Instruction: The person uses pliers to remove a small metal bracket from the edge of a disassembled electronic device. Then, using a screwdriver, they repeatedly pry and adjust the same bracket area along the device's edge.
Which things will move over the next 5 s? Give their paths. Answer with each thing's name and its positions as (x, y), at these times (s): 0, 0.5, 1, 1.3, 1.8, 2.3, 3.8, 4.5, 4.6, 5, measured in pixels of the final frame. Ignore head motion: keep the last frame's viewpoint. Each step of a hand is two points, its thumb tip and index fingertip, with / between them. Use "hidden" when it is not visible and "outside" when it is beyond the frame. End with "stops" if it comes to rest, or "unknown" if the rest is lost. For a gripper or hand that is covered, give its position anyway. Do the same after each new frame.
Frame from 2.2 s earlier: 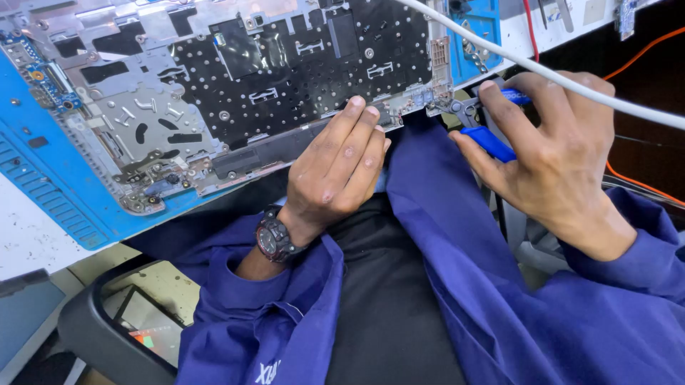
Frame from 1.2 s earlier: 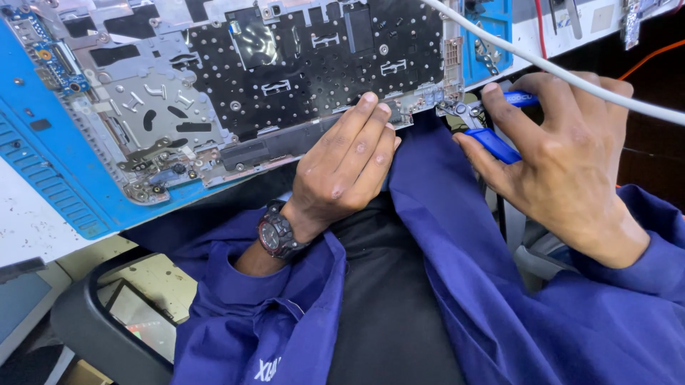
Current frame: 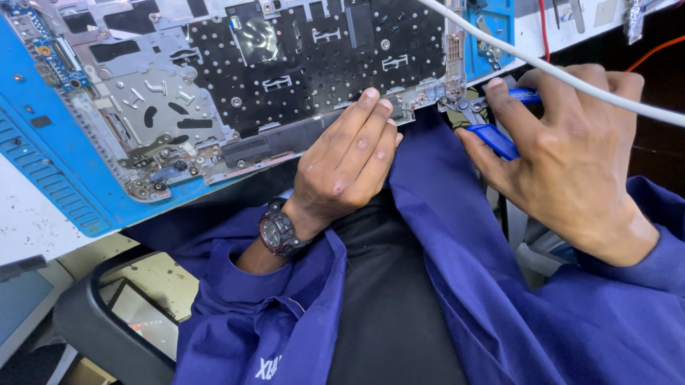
blue-handled cutting pliers: (485, 112) (485, 117) (494, 109) (490, 110) (484, 115) (498, 113) (498, 107) (486, 106) stops
right hand: (459, 131)/(492, 87) (459, 130)/(493, 94) (465, 126)/(508, 79) (460, 127)/(494, 85) (469, 136)/(493, 102) (475, 131)/(502, 83) (474, 127)/(500, 73) (477, 125)/(500, 83) (485, 114)/(501, 83) (488, 122)/(504, 89)

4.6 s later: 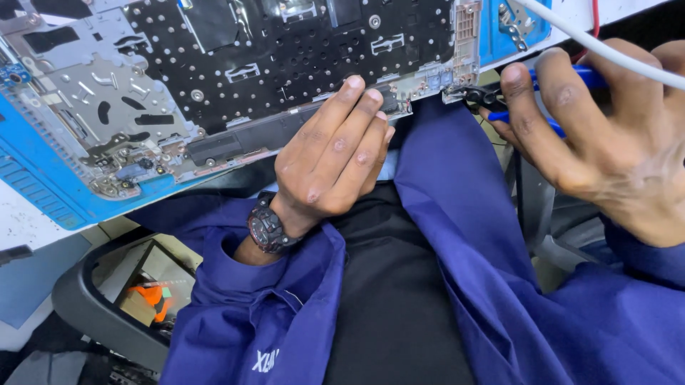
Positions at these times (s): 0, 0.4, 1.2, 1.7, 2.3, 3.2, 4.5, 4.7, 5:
blue-handled cutting pliers: (497, 101) (500, 100) (503, 98) (502, 95) (500, 89) (458, 118) (470, 202) (522, 176) (504, 144)
left hand: (386, 127)/(386, 115) (386, 126)/(387, 118) (384, 124)/(384, 113) (381, 124)/(383, 115) (382, 125)/(382, 114) (387, 122)/(387, 113) (372, 114)/(371, 99) stops
right hand: (496, 109)/(520, 69) (498, 119)/(524, 76) (478, 118)/(515, 62) (490, 111)/(508, 50) (523, 41)/(522, 55) (481, 100)/(489, 85) (480, 208)/(508, 206) (561, 251)/(521, 171) (493, 180)/(530, 123)

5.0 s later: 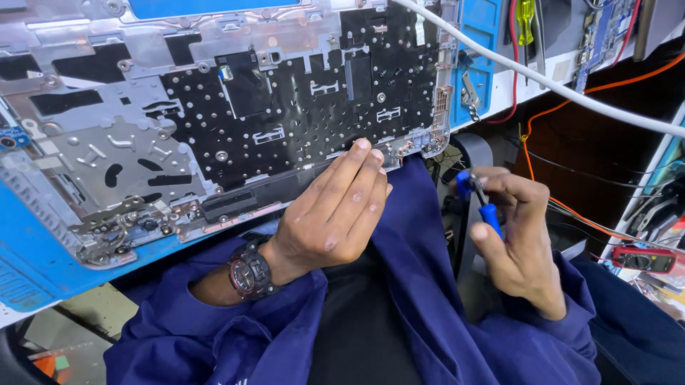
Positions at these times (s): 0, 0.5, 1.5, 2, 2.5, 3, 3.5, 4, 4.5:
blue-handled cutting pliers: (482, 203) (455, 184) (465, 179) (460, 182) (459, 181) (467, 177) (461, 173) (458, 179) (464, 174)
right hand: (479, 231)/(495, 187) (437, 199)/(468, 153) (448, 188)/(476, 156) (442, 191)/(473, 164) (446, 191)/(473, 170) (451, 188)/(480, 153) (449, 185)/(478, 151) (447, 190)/(473, 165) (453, 186)/(482, 149)

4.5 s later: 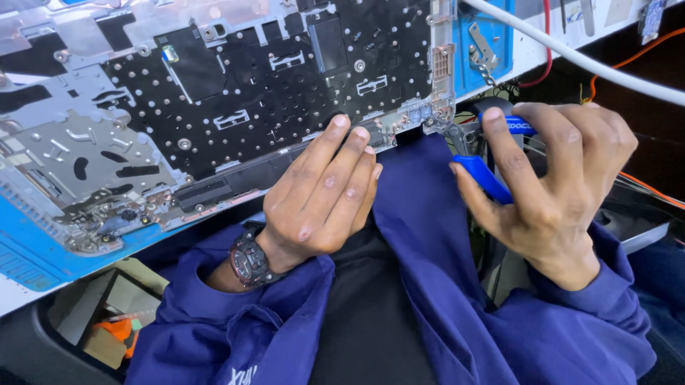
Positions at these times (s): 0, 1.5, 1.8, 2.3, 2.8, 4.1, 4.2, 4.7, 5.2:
blue-handled cutting pliers: (477, 147) outside stops
small metal hinge bracket: (482, 53) (481, 51) (464, 158) (428, 138) (430, 128) (435, 122) stops
left hand: (376, 165)/(374, 153) (423, 183)/(424, 164) (382, 225)/(403, 198) (398, 150)/(423, 118) (414, 137)/(412, 133) (419, 127)/(419, 122) (421, 126)/(420, 122) (421, 127)/(420, 120) (418, 121)/(420, 121)
right hand: (455, 160)/(492, 113) (490, 78)/(496, 79) (488, 175)/(486, 174) (439, 146)/(431, 143) (434, 144)/(448, 127) (443, 132)/(448, 107) (446, 128)/(452, 124) (446, 130)/(453, 108) (446, 126)/(455, 100)

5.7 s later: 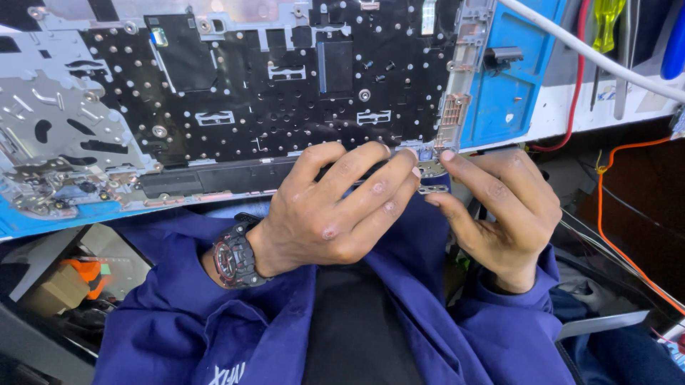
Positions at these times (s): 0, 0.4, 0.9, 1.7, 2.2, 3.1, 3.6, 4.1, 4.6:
small metal hinge bracket: (432, 175) (426, 175) (420, 174) (421, 175) (421, 173) (425, 174) (434, 182) (444, 190) (443, 211)
yellow-handled screwdriver: (604, 34) (604, 34) (604, 34) (604, 34) (604, 34) (604, 34) (604, 34) (604, 34) outside
left hand: (411, 175)/(415, 173) (394, 183)/(407, 171) (386, 166)/(392, 159) (386, 155)/(393, 164) (385, 155)/(392, 164) (397, 164)/(412, 146) (428, 170)/(455, 161) (422, 178)/(458, 161) (388, 199)/(461, 176)
right hand: (430, 194)/(449, 158) (433, 192)/(447, 156) (433, 191)/(447, 156) (434, 190)/(447, 156) (430, 189)/(450, 151) (435, 187)/(447, 158) (436, 176)/(448, 160) (476, 191)/(512, 174) (645, 40)/outside

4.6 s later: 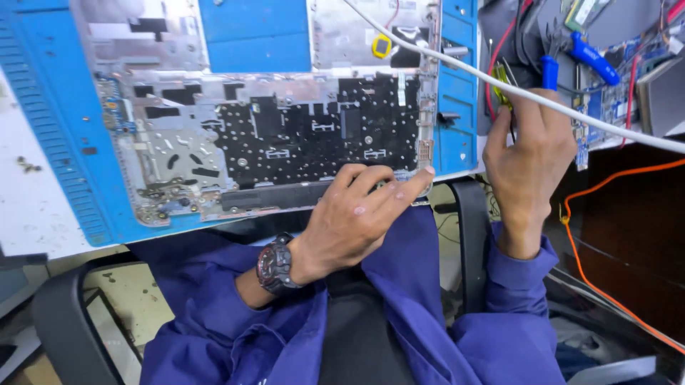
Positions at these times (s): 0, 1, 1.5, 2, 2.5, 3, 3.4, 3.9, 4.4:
small metal hinge bracket: (423, 197) hidden hidden hidden (397, 196) (402, 199) stops
yellow-handled screwdriver: (503, 88) (431, 134) (423, 134) (424, 134) (454, 159) (461, 215) (458, 211) (466, 206) (456, 212)
left hand: (388, 196)/(429, 172) (393, 197)/(415, 174) (409, 219)/(409, 179) (387, 223)/(407, 180) (393, 198)/(402, 182) (410, 204)/(400, 191) (404, 198)/(401, 195) (398, 198)/(400, 192) (397, 199)/(402, 190)
right hand: (511, 111)/(506, 92) (436, 138)/(448, 129) (428, 133)/(440, 128) (430, 131)/(442, 128) (465, 157)/(479, 154) (471, 217)/(487, 211) (465, 214)/(478, 208) (478, 211)/(493, 202) (461, 211)/(482, 206)

